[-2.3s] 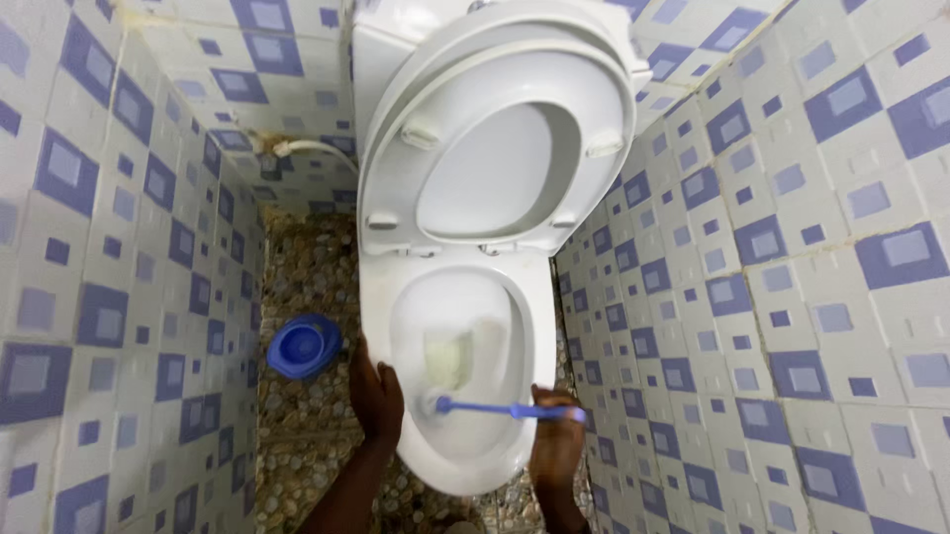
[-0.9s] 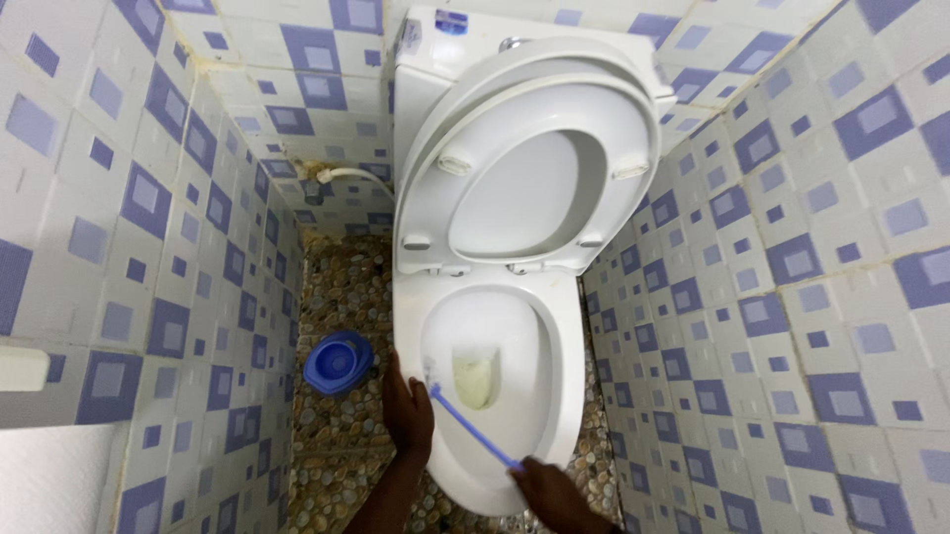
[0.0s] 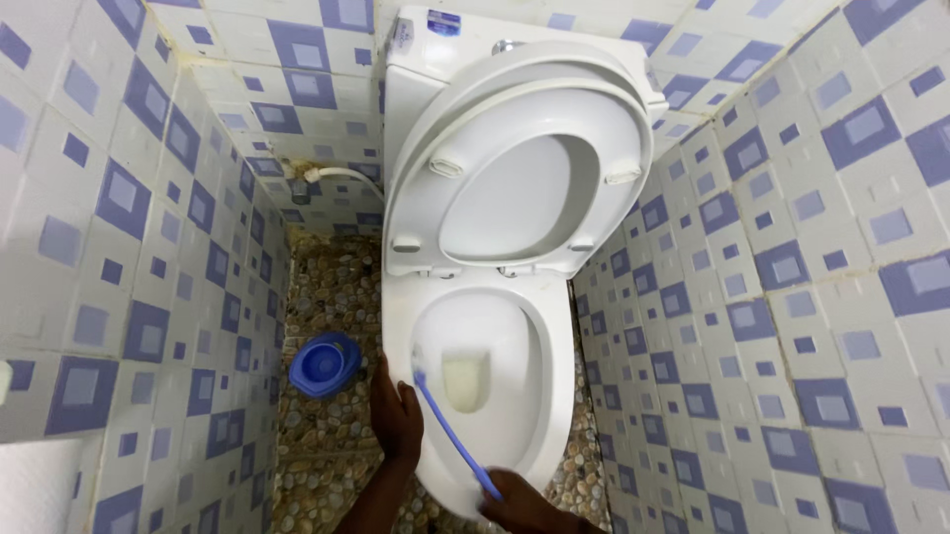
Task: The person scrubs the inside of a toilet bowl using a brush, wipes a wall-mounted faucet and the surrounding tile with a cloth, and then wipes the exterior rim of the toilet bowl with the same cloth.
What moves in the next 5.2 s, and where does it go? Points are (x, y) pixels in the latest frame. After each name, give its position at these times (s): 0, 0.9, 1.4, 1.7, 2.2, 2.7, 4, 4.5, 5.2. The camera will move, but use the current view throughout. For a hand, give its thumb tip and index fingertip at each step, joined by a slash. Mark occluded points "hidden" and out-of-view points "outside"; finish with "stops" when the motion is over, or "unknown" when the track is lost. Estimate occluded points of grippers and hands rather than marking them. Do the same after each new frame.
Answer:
blue toilet brush with white bristles: (454, 436) (530, 424) (469, 413) (524, 411) (501, 365) (467, 403) (531, 437) (518, 424) (540, 458)
right hand: (485, 500)/(496, 500) (539, 448)/(528, 449) (469, 416)/(459, 419) (538, 433)/(526, 440) (504, 392)/(504, 406) (500, 451)/(500, 450) (494, 498)/(501, 503) (466, 481)/(478, 496) (569, 430)/(579, 458)

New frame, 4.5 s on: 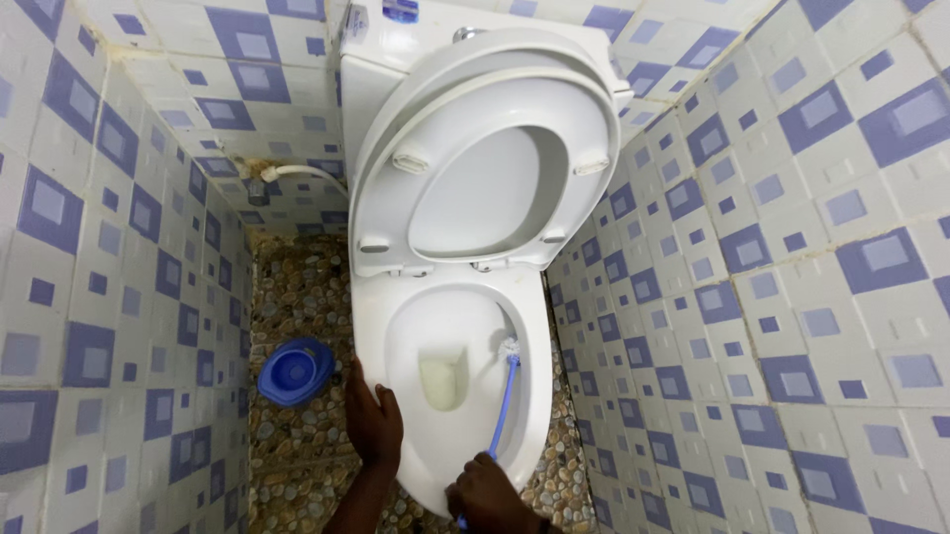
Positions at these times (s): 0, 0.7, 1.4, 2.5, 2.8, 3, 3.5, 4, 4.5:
blue toilet brush with white bristles: (500, 423) (524, 455) (506, 376) (513, 438) (518, 452) (506, 423) (472, 419) (449, 415) (454, 413)
right hand: (451, 484)/(463, 498) (551, 425)/(562, 453) (548, 365)/(538, 381) (612, 407)/(579, 406) (623, 429)/(592, 430) (589, 415)/(559, 413) (493, 444)/(493, 434) (443, 433)/(454, 443) (454, 438)/(468, 434)

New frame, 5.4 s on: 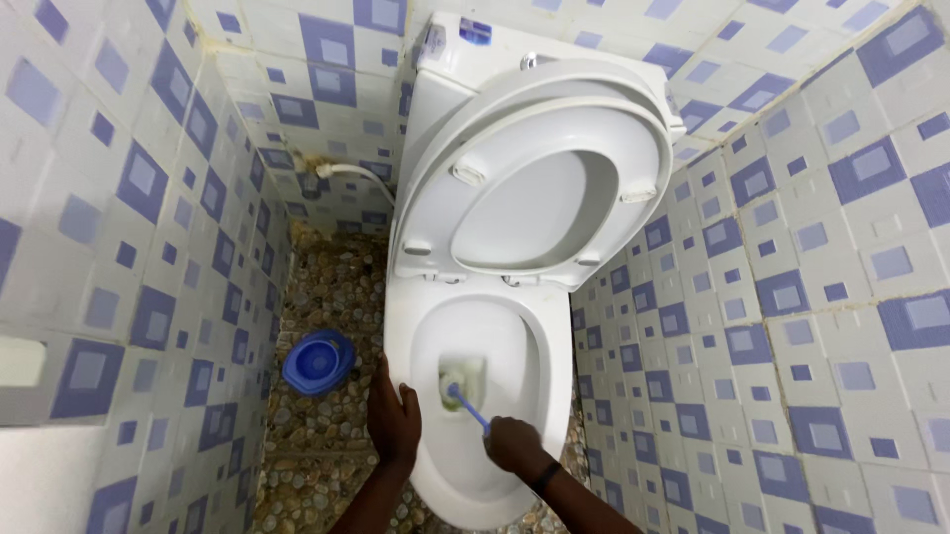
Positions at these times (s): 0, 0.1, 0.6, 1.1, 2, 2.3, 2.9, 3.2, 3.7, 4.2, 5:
blue toilet brush with white bristles: (475, 414) (478, 408) (478, 422) (463, 412) (470, 412) (467, 411) (485, 420) (488, 414) (487, 426) (495, 388) (476, 397)
right hand: (489, 435)/(497, 434) (495, 428)/(506, 431) (488, 453)/(496, 450) (464, 438)/(476, 437) (461, 423)/(474, 435) (465, 424)/(472, 432) (478, 437)/(476, 443) (486, 437)/(487, 447) (504, 436)/(505, 435) (543, 368)/(531, 392) (490, 375)/(495, 404)

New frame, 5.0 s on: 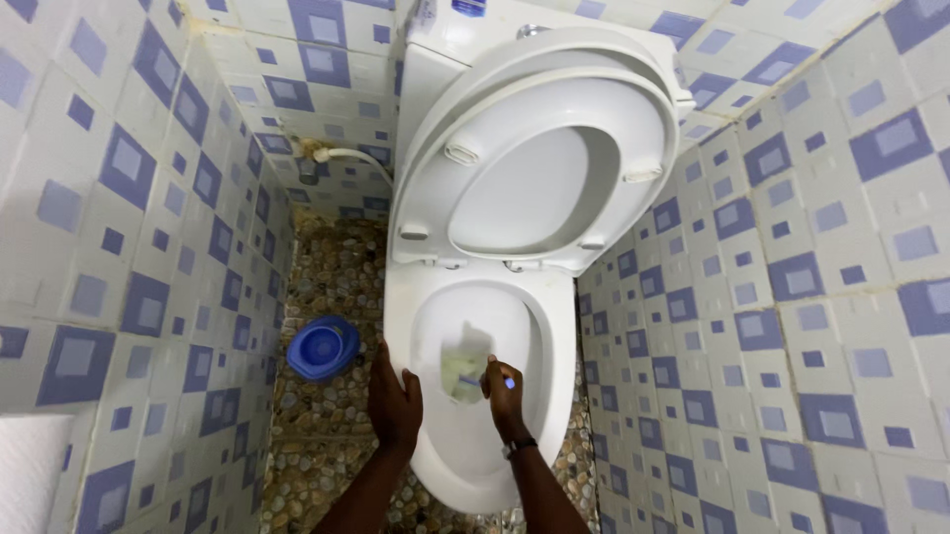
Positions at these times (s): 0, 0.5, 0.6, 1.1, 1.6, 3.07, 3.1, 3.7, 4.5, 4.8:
blue toilet brush with white bristles: (478, 383) (502, 407) (498, 408) (465, 398) (462, 413) (468, 403) (467, 405) (484, 408) (494, 386) (485, 391)
right hand: (491, 360)/(496, 390) (535, 387)/(533, 414) (527, 387)/(521, 412) (460, 402)/(468, 419) (436, 445)/(453, 456) (463, 419)/(477, 429) (463, 420)/(477, 430) (486, 417)/(496, 426) (521, 364)/(506, 380) (496, 364)/(498, 398)

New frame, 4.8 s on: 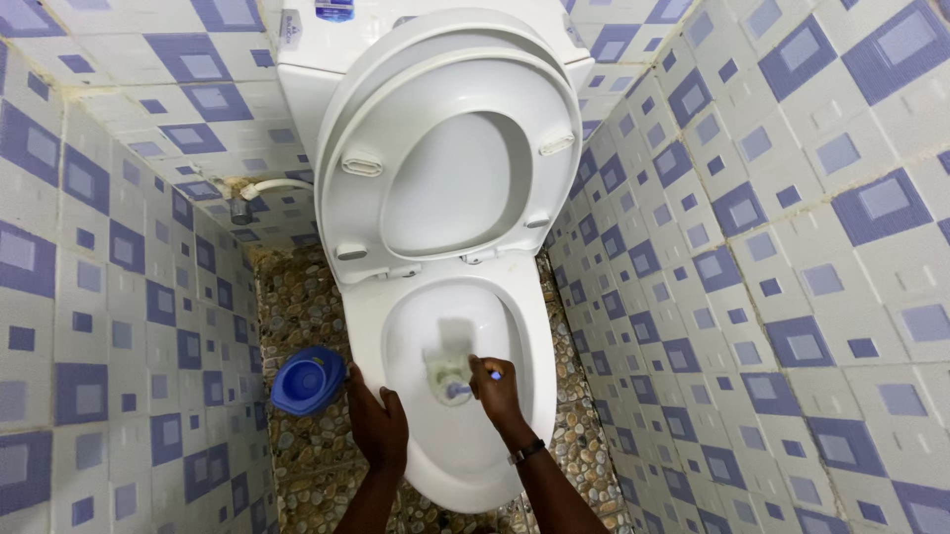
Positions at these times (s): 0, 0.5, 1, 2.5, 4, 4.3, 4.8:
right hand: (473, 357)/(482, 389) (485, 368)/(486, 393) (474, 413)/(475, 407) (473, 417)/(490, 424) (478, 399)/(487, 404) (478, 395)/(482, 397) (490, 341)/(480, 363)

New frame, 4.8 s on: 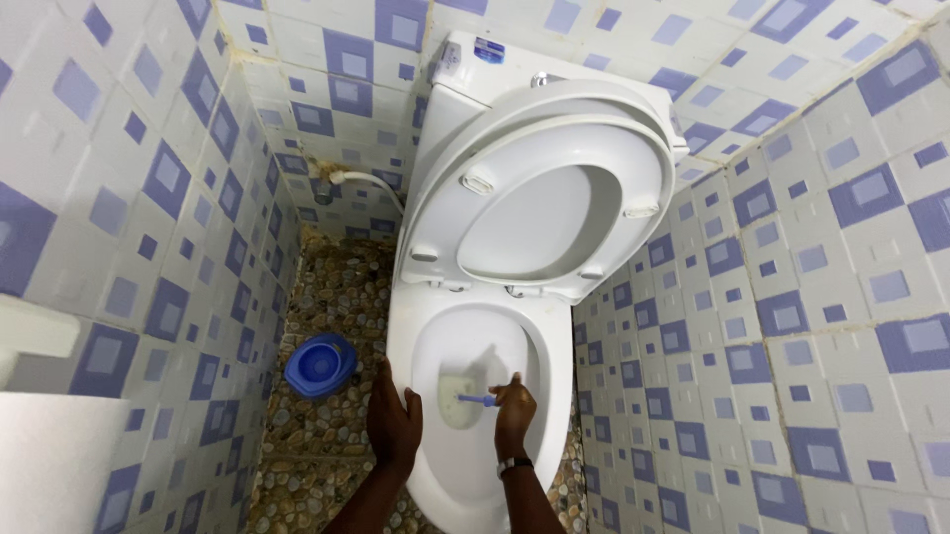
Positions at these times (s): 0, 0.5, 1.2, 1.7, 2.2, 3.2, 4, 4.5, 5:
blue toilet brush with white bristles: (484, 400) (474, 412) (480, 420) (479, 422) (468, 423) (518, 421) (503, 438) (473, 418) (500, 406)
right hand: (511, 374)/(496, 392) (487, 423)/(493, 431) (497, 436)/(495, 450) (489, 438)/(485, 450) (466, 431)/(466, 444) (547, 457)/(548, 450) (517, 432)/(520, 462) (472, 408)/(474, 418) (526, 374)/(528, 395)

